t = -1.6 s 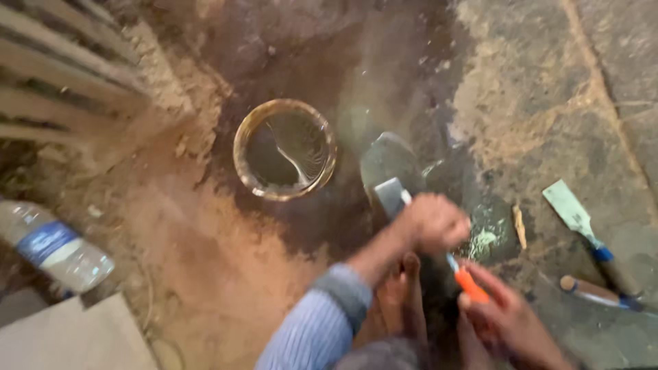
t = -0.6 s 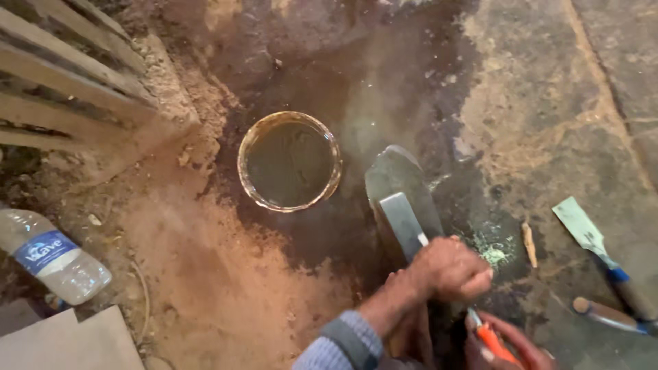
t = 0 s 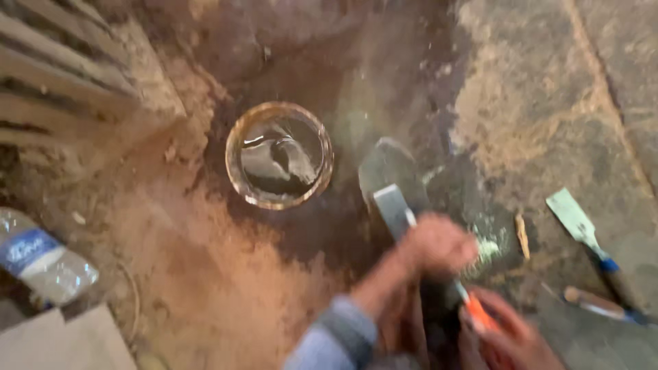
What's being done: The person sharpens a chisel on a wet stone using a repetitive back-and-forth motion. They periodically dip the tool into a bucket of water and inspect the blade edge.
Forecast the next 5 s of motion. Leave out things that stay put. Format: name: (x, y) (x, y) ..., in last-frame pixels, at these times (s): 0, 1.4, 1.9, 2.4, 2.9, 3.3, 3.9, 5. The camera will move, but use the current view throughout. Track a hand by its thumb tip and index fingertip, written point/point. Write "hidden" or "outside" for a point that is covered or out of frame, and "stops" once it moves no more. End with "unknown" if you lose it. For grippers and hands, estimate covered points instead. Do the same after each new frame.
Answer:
orange-handled chisel: (459, 288) (451, 264) (438, 231) (450, 249) (353, 203) (436, 256) (447, 272) (480, 271)
left hand: (475, 255)/(459, 261) (471, 231)/(454, 239) (459, 190)/(443, 200) (296, 119)/(294, 127) (311, 151)/(303, 136) (374, 181)/(369, 166) (387, 200)/(393, 206) (381, 190)/(404, 186)
right hand: (479, 329)/(470, 299) (470, 302)/(463, 278) (463, 271)/(452, 251) (476, 300)/(463, 261) (388, 257)/(372, 214) (463, 328)/(450, 264) (480, 337)/(471, 280) (512, 311)/(495, 274)

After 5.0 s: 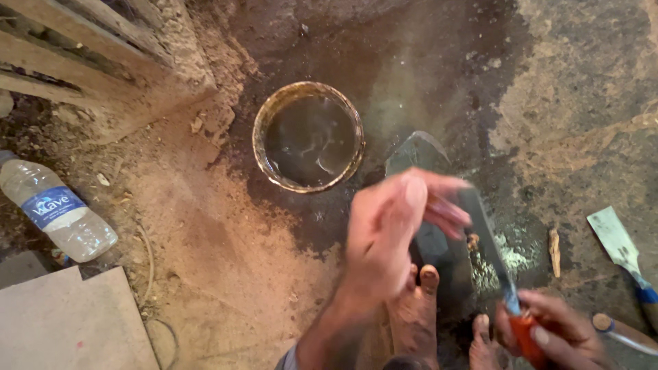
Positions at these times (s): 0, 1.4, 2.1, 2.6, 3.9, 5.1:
orange-handled chisel: (506, 286) (483, 323) (495, 342) (490, 300) (489, 345) (485, 325)
small rectangular whetstone: (430, 234) (437, 234) (450, 239) stops
left hand: (426, 189)/(449, 188) (432, 201)/(427, 184) (540, 326)/(540, 287) (536, 288)/(540, 278) (543, 331)/(533, 305) (529, 304)/(524, 276)
right hand: (537, 333)/(522, 292) outside/(499, 339) outside/(507, 334) (503, 347)/(499, 311) (493, 369)/(499, 337) (494, 353)/(490, 321)

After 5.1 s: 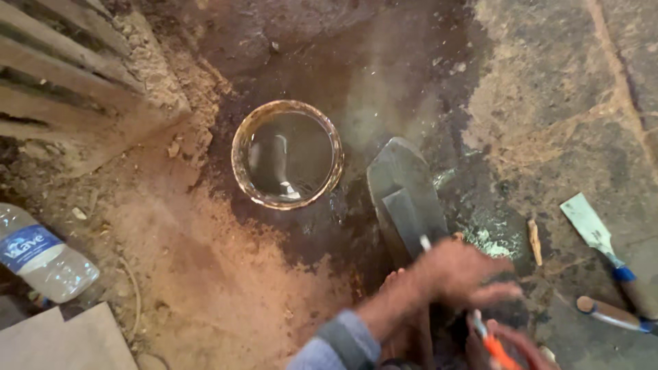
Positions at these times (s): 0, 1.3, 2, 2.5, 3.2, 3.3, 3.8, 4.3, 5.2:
orange-handled chisel: (474, 319) (458, 266) (451, 261) (456, 260) (466, 285) (479, 324) (472, 302) (464, 265) (469, 282)
left hand: (512, 295)/(506, 268) (492, 230)/(483, 208) (497, 238)/(478, 232) (493, 222)/(484, 215) (501, 251)/(495, 242) (511, 283)/(503, 272) (505, 265)/(505, 253) (489, 231)/(489, 220) (481, 235)/(485, 225)
right hand: (486, 346)/(479, 314) (483, 310)/(474, 280) (478, 306)/(470, 283) (477, 297)/(467, 275) (493, 325)/(482, 298) (495, 347)/(485, 319) (493, 334)/(483, 308) (492, 306)/(480, 281) (494, 317)/(484, 296)

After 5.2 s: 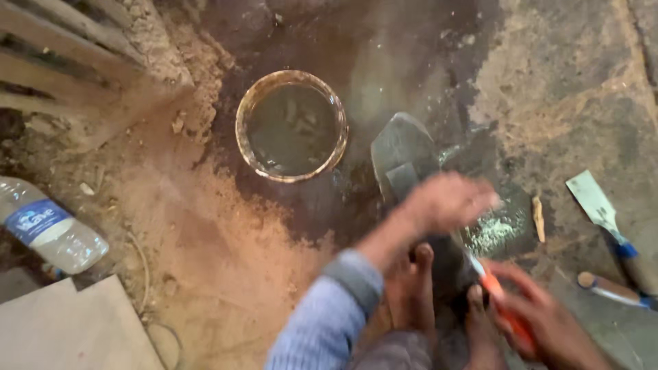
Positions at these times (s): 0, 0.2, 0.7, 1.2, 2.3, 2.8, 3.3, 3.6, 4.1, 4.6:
orange-handled chisel: (472, 259) (446, 208) (512, 276) (509, 284) (519, 277) (515, 268) (500, 244) (488, 233) (468, 245) (461, 250)
small rectangular whetstone: (406, 187) (406, 187) (406, 187) (406, 187) (406, 187) (406, 187) (416, 199) (419, 204) (432, 203) (432, 203)
left hand: (485, 212)/(490, 202) (476, 144)/(468, 141) (500, 206)/(492, 182) (498, 211)/(498, 211) (499, 249)/(514, 225) (486, 220)/(504, 227) (456, 189)/(456, 172) (405, 181)/(398, 163) (446, 247)/(436, 200) (458, 265)/(445, 212)
right hand: (496, 294)/(486, 274) (478, 248)/(466, 228) (528, 323)/(516, 280) (526, 326)/(514, 287) (516, 310)/(520, 276) (511, 300)/(523, 274) (513, 289)/(512, 270) (510, 278)/(507, 263) (485, 273)/(488, 254) (475, 281)/(468, 244)

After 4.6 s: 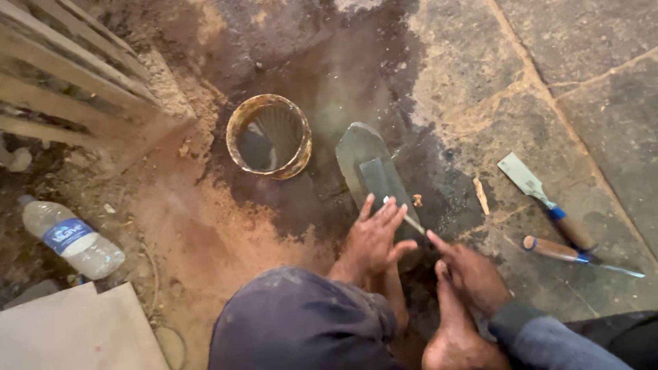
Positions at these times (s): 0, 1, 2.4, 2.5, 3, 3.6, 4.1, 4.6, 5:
orange-handled chisel: (421, 229) (402, 209) (442, 213) (433, 218) (510, 187) (414, 209) (420, 235) (433, 252) (417, 222)
small rectangular whetstone: (382, 185) (382, 185) (379, 189) (381, 192) (384, 204) (361, 156) stops
left hand: (416, 239)/(401, 198) (402, 211)/(389, 181) (377, 163)/(370, 145) (360, 157)/(364, 143) (362, 174)/(359, 162) (438, 189)/(432, 161) (447, 218)/(449, 184) (458, 236)/(460, 191) (447, 208)/(445, 163)
right hand: (439, 258)/(427, 226) (430, 241)/(409, 207) (450, 241)/(450, 208) (442, 246)/(440, 212) (559, 203)/(517, 178) (440, 237)/(419, 209) (444, 258)/(423, 231) (449, 271)/(433, 250) (438, 249)/(425, 228)

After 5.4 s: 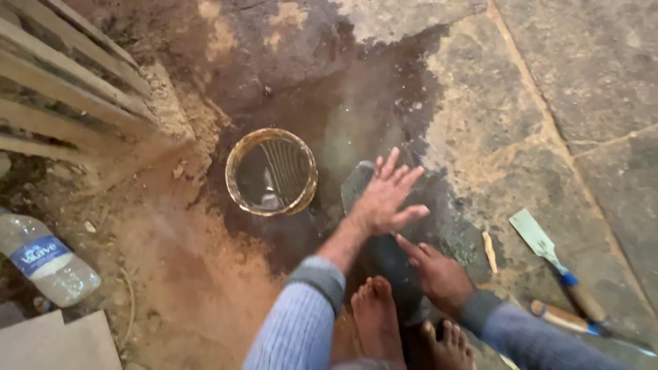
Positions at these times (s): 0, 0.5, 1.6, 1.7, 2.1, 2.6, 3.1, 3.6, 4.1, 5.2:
orange-handled chisel: (394, 233) (401, 246) (397, 253) (386, 231) (415, 279) (430, 307) (436, 312) (432, 305) (421, 286) (422, 289)
left hand: (426, 217)/(421, 174) (433, 231)/(429, 186) (433, 242)/(432, 195) (421, 217)/(414, 171) (451, 272)/(452, 218) (463, 307)/(471, 248) (470, 311)/(474, 251) (472, 302)/(480, 244) (467, 282)/(468, 223) (457, 281)/(463, 227)
right hand: (420, 270)/(408, 245) (430, 285)/(414, 258) (425, 286)/(408, 259) (409, 265)/(398, 242) (441, 313)/(421, 284) (448, 326)/(434, 304) (451, 334)/(433, 307) (448, 330)/(431, 301) (446, 316)/(428, 285) (443, 318)/(428, 289)

